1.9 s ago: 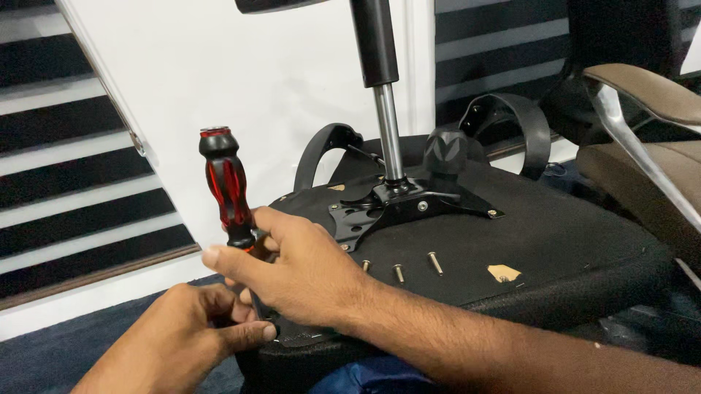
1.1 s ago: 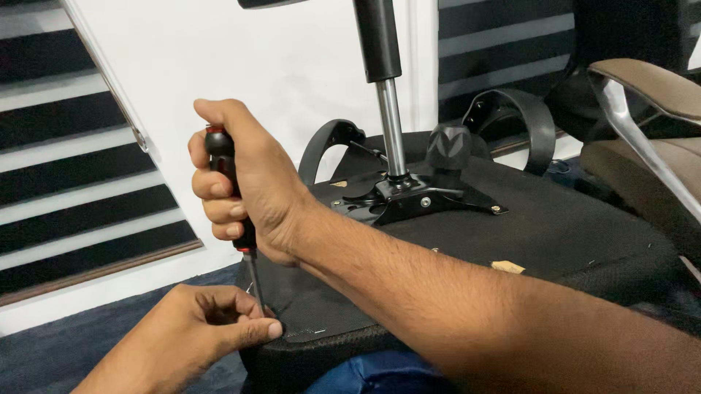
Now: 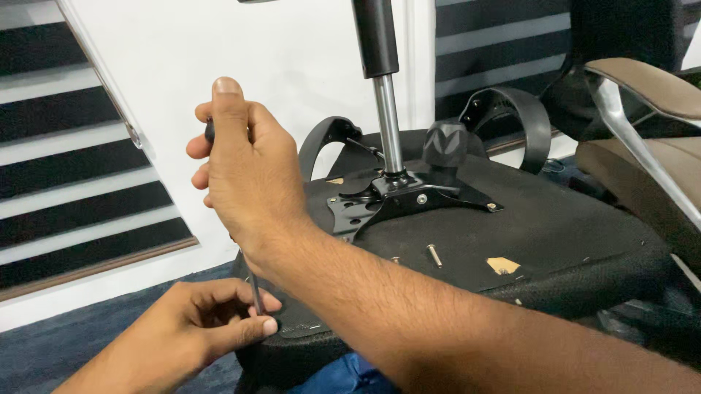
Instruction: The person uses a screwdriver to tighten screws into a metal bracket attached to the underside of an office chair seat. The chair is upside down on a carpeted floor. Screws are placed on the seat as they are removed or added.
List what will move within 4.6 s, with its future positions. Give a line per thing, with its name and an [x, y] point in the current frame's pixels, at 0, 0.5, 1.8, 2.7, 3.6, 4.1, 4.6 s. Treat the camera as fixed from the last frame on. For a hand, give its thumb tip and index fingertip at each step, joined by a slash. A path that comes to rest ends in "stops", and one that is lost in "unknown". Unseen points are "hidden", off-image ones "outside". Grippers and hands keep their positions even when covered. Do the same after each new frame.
red and black screwdriver: [228, 213] [232, 213] [238, 198] [240, 201] [212, 211] [221, 212] [215, 212]
left hand: [273, 326]/[276, 322] [266, 324]/[262, 329] [261, 303]/[261, 311] [264, 309]/[263, 307] [264, 329]/[256, 332] [264, 327]/[262, 321] [265, 328]/[256, 331]
right hand: [218, 88]/[199, 121] [227, 100]/[219, 131] [205, 144]/[220, 162] [206, 131]/[217, 152] [213, 132]/[176, 175] [223, 120]/[205, 164] [212, 115]/[205, 187]

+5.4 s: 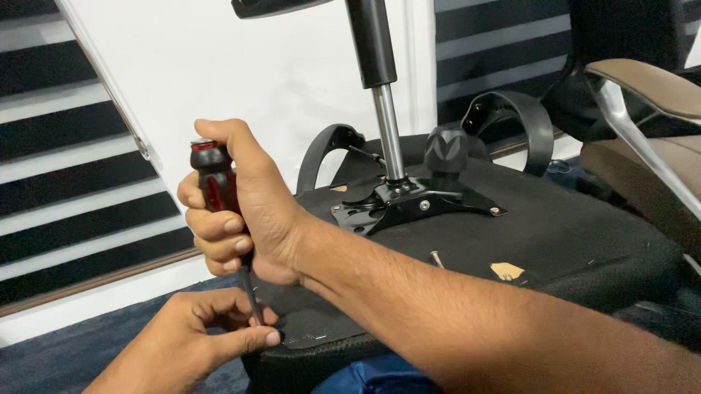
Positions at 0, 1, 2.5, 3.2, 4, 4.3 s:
red and black screwdriver: [229, 222] [238, 225] [227, 222] [232, 222] [230, 216] [211, 221]
left hand: [272, 337]/[266, 336] [277, 336]/[267, 341] [265, 330]/[271, 325] [254, 328]/[262, 321] [258, 334]/[262, 321] [258, 340]/[258, 330]
right hand: [202, 115]/[220, 198] [215, 131]/[216, 177] [231, 113]/[196, 172] [234, 135]/[210, 182] [192, 163]/[216, 188] [201, 162]/[191, 204]

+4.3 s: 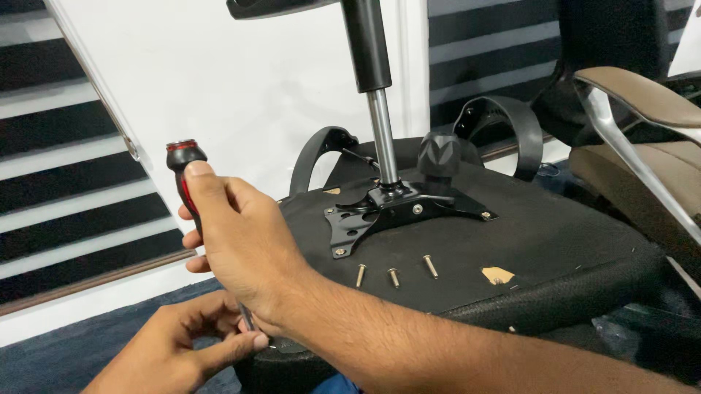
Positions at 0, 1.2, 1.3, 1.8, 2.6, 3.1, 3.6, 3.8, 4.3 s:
red and black screwdriver: [205, 224] [205, 226] [214, 226] [221, 227] [235, 226] [239, 225] [233, 224] [220, 224] [220, 227]
left hand: [251, 344]/[251, 334] [264, 337]/[257, 327] [257, 347]/[241, 348] [260, 340]/[250, 339] [269, 340]/[254, 342] [257, 345]/[260, 327] [268, 337]/[257, 336] [267, 336]/[251, 340] [249, 351]/[253, 327]
right hand: [195, 165]/[184, 206] [213, 166]/[185, 207] [228, 165]/[204, 199] [234, 160]/[205, 199] [238, 167]/[225, 191] [217, 169]/[212, 211] [207, 165]/[205, 207] [210, 162]/[197, 201] [216, 173]/[213, 201]

